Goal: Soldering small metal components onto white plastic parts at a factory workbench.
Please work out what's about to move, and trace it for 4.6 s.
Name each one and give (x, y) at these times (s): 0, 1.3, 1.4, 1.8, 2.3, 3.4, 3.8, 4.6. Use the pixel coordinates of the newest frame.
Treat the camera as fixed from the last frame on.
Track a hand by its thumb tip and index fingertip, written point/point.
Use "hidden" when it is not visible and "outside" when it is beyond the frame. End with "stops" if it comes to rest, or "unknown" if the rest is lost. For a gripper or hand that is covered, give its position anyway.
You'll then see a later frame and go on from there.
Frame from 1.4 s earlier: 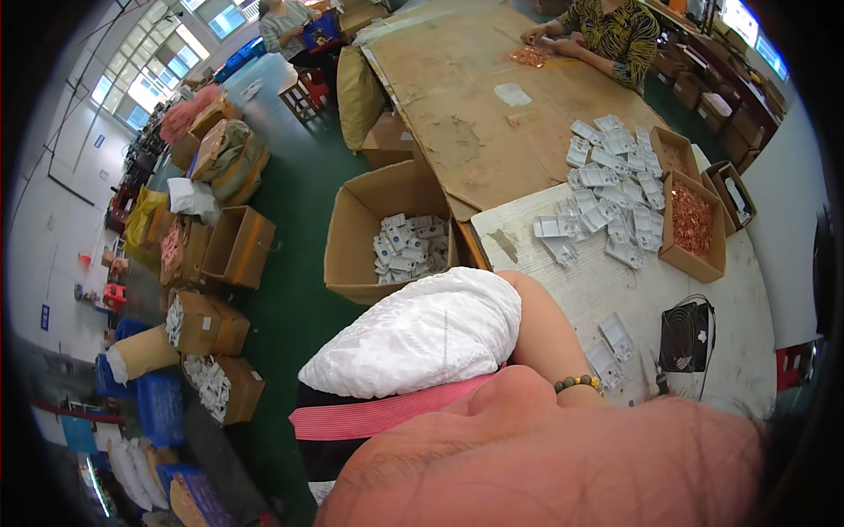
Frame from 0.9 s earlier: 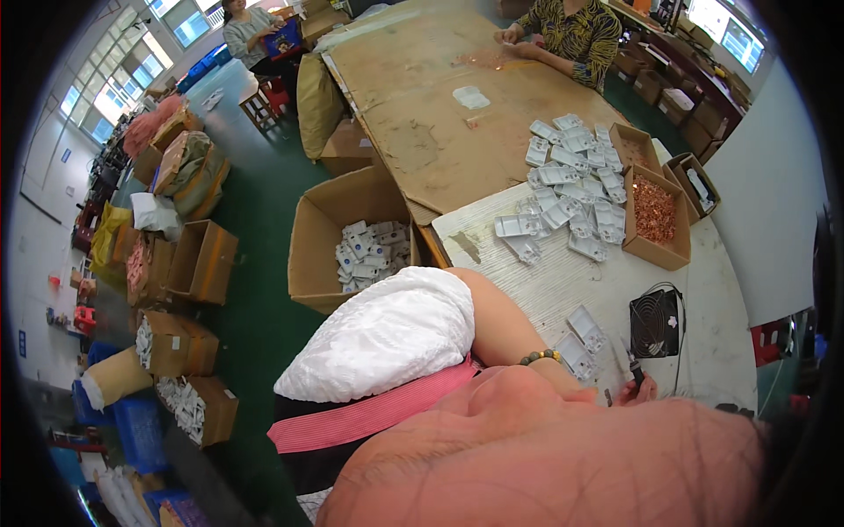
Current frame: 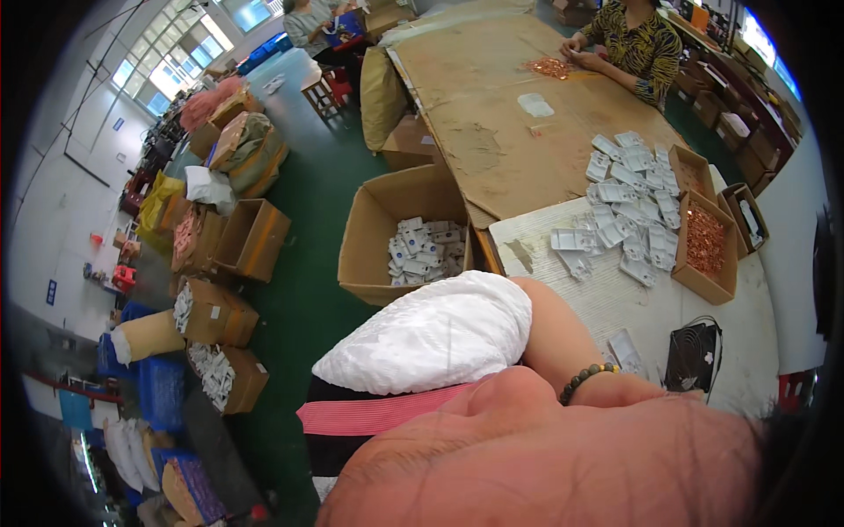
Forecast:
soldering iron: hidden (666, 430) (663, 407) (664, 407) (663, 405) (663, 403) (660, 396) (661, 395)
white plastic housing with blue sticker: (637, 270) (637, 270) (637, 270) (637, 270) (637, 270) (646, 339) stops
left hand: (603, 501)/(639, 508) (679, 353)/(692, 430) (634, 304)/(705, 357) (475, 484)/(569, 514) (478, 494)/(526, 524) (629, 334)/(635, 332) stops

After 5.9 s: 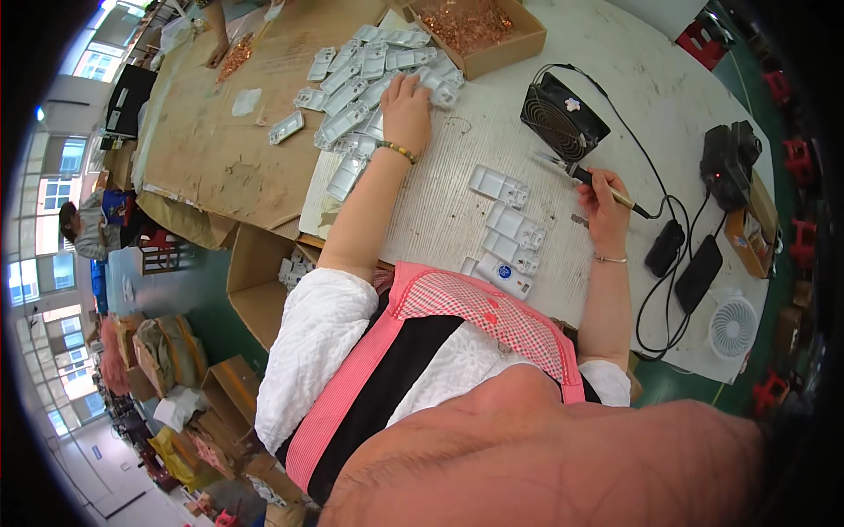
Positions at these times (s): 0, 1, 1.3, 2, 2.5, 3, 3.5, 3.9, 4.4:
white plastic housing: (414, 83) (508, 159) (508, 159) (510, 160) (511, 208) (503, 204) stops
white plastic housing: (346, 177) (346, 177) (346, 177) (346, 177) (346, 177) (362, 149) (403, 151) (405, 152) (505, 148)
left hand: (424, 103)/(429, 87) (491, 172)/(497, 169) (491, 173)/(498, 169) (491, 175)/(498, 170) (487, 217)/(494, 203) (400, 178)/(377, 133) (413, 172)/(388, 144) (420, 176)/(412, 168) (495, 167)/(490, 158)
right hand: (601, 175)/(591, 172) (583, 177)/(577, 179) (583, 177)/(578, 179) (581, 180)/(576, 181) (608, 175)/(600, 172) (607, 175)/(599, 173) (606, 174)/(597, 172) stops

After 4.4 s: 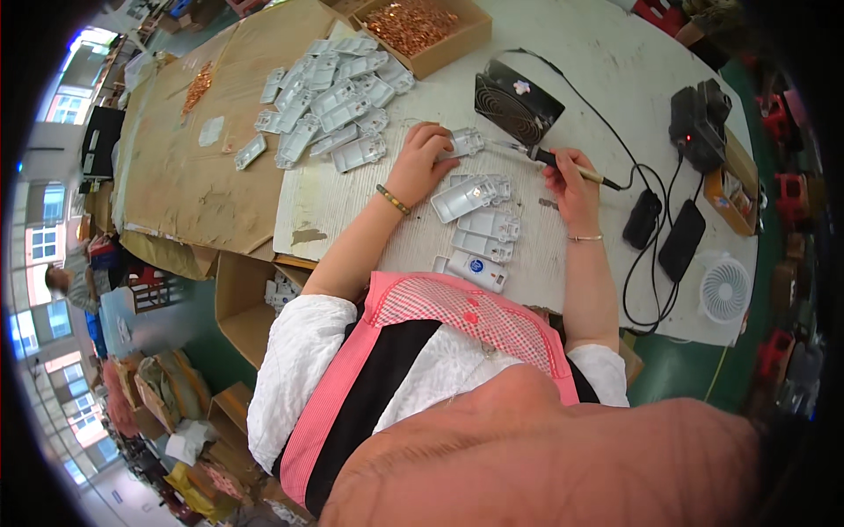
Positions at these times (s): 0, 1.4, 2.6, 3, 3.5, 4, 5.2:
soldering iron: (547, 158) (531, 164) (560, 154) (560, 151) (563, 150) (560, 151) (550, 157)
white plastic housing with blue sticker: (476, 270) (476, 270) (450, 233) (390, 230) (294, 250) hidden hidden
white plastic housing: (464, 199) (464, 199) (441, 191) (369, 204) (292, 220) hidden hidden
white plastic housing: (460, 142) (472, 153) (414, 170) (336, 197) (263, 222) hidden hidden
white plastic housing: (359, 153) (359, 153) (359, 153) (359, 153) (359, 153) (359, 153) (452, 157)
left hand: (455, 163)/(449, 154) (458, 168)/(454, 162) (431, 247)/(459, 213) (376, 248)/(391, 213) (301, 244)/(294, 209) (256, 252)/(232, 242) (430, 145)/(436, 140)
right hand: (564, 155)/(556, 156) (543, 163)/(538, 163) (575, 151)/(569, 146) (576, 149)/(566, 143) (577, 148)/(570, 142) (579, 151)/(571, 144) (565, 154)/(556, 155)

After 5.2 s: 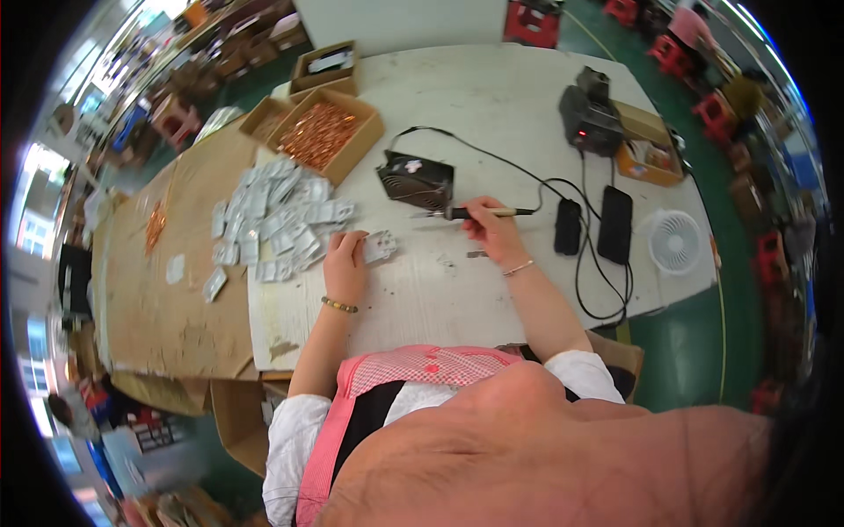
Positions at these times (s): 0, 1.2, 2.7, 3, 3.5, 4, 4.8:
soldering iron: (463, 213) (449, 226) (461, 217) (463, 214) (455, 222) (450, 228) (449, 230)
white plastic housing: (377, 246) (392, 239) (383, 249) stops
white plastic housing: (331, 212) (331, 212) (344, 224) (334, 223) stops
left hand: (360, 242)/(364, 236) (379, 236)/(379, 231) (345, 237)/(341, 231) (385, 258)/(376, 246) (391, 265)/(382, 256) stops
right hand: (475, 205)/(468, 209) (457, 218)/(455, 222) (472, 210)/(466, 213) (475, 206)/(469, 209) (467, 213)/(462, 218) (459, 220)/(456, 224) (460, 223)/(456, 226)

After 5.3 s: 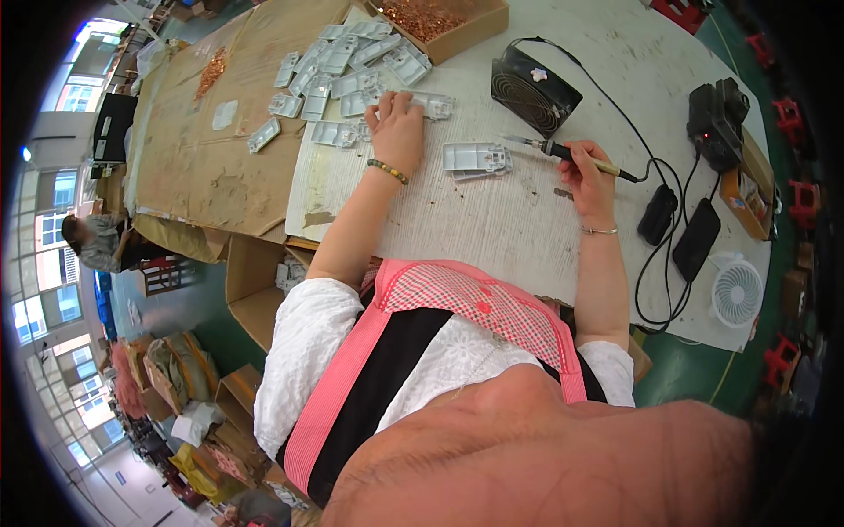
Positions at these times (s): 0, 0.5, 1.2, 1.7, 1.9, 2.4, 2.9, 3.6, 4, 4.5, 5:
soldering iron: (562, 152) (557, 151) (545, 153) (544, 156) (543, 156) (568, 148) (570, 146) (571, 144) (568, 150) (558, 150) (552, 154)
white plastic housing: (427, 105) (480, 142) (485, 144) (487, 144) (488, 144) (480, 186) stops
white plastic housing: hidden hidden hidden hidden hidden hidden (366, 128) (451, 159) (463, 151) (481, 147) (482, 147)
left hand: (419, 121)/(421, 111) (467, 158)/(469, 152) (468, 161)/(470, 156) (469, 161)/(470, 156) (469, 160)/(469, 156) (425, 147)/(439, 132) (372, 130)/(373, 116) (466, 162)/(452, 147) (465, 139)/(461, 126) (466, 136)/(457, 128) (467, 139)/(456, 132)
right hand: (578, 148)/(569, 148) (572, 148)/(566, 150) (559, 150)/(556, 153) (557, 152)/(553, 153) (559, 153)/(554, 156) (582, 142)/(576, 140) (584, 142)/(577, 140) (587, 142)/(581, 141) (585, 147)/(579, 145) (574, 148)/(566, 149) (566, 150)/(560, 153)

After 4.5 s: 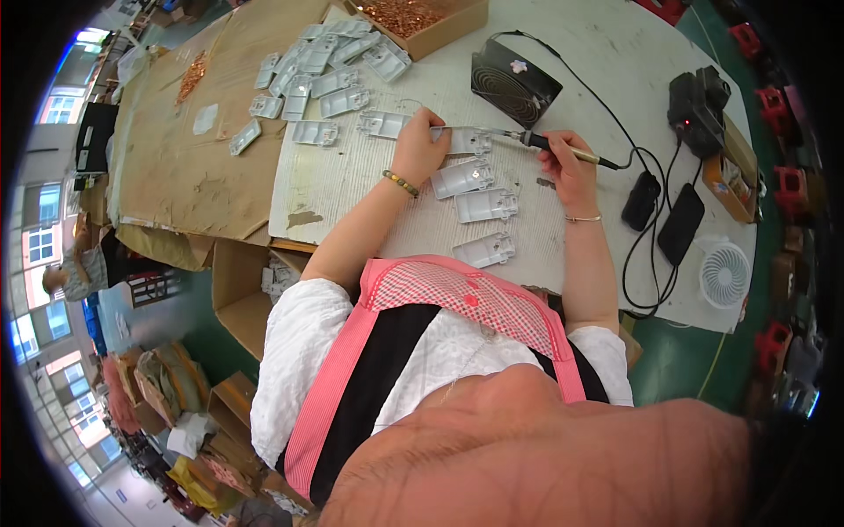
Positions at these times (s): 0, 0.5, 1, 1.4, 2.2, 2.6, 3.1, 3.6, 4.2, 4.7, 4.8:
soldering iron: (539, 141) (533, 145) (534, 145) (531, 149) (548, 143) (551, 141) (559, 137) stops
white plastic housing: (463, 140) (463, 140) (463, 141) (461, 142) (452, 169) stops
white plastic housing: (382, 124) (382, 124) (382, 124) (382, 124) (403, 130) (401, 111) (458, 139) (469, 145) stops
left hand: (447, 131)/(438, 123) (448, 133)/(437, 127) (450, 133)/(437, 128) (451, 134)/(439, 128) (392, 122)/(395, 117) (393, 121)/(397, 98) (444, 134)/(437, 121) (456, 141)/(445, 133) stops
right hand: (556, 138)/(548, 140) (547, 141)/(541, 144) (547, 141)/(541, 143) (544, 143)/(539, 147) (562, 133)/(554, 135) (564, 133)/(556, 134) (574, 135)/(565, 131) stops

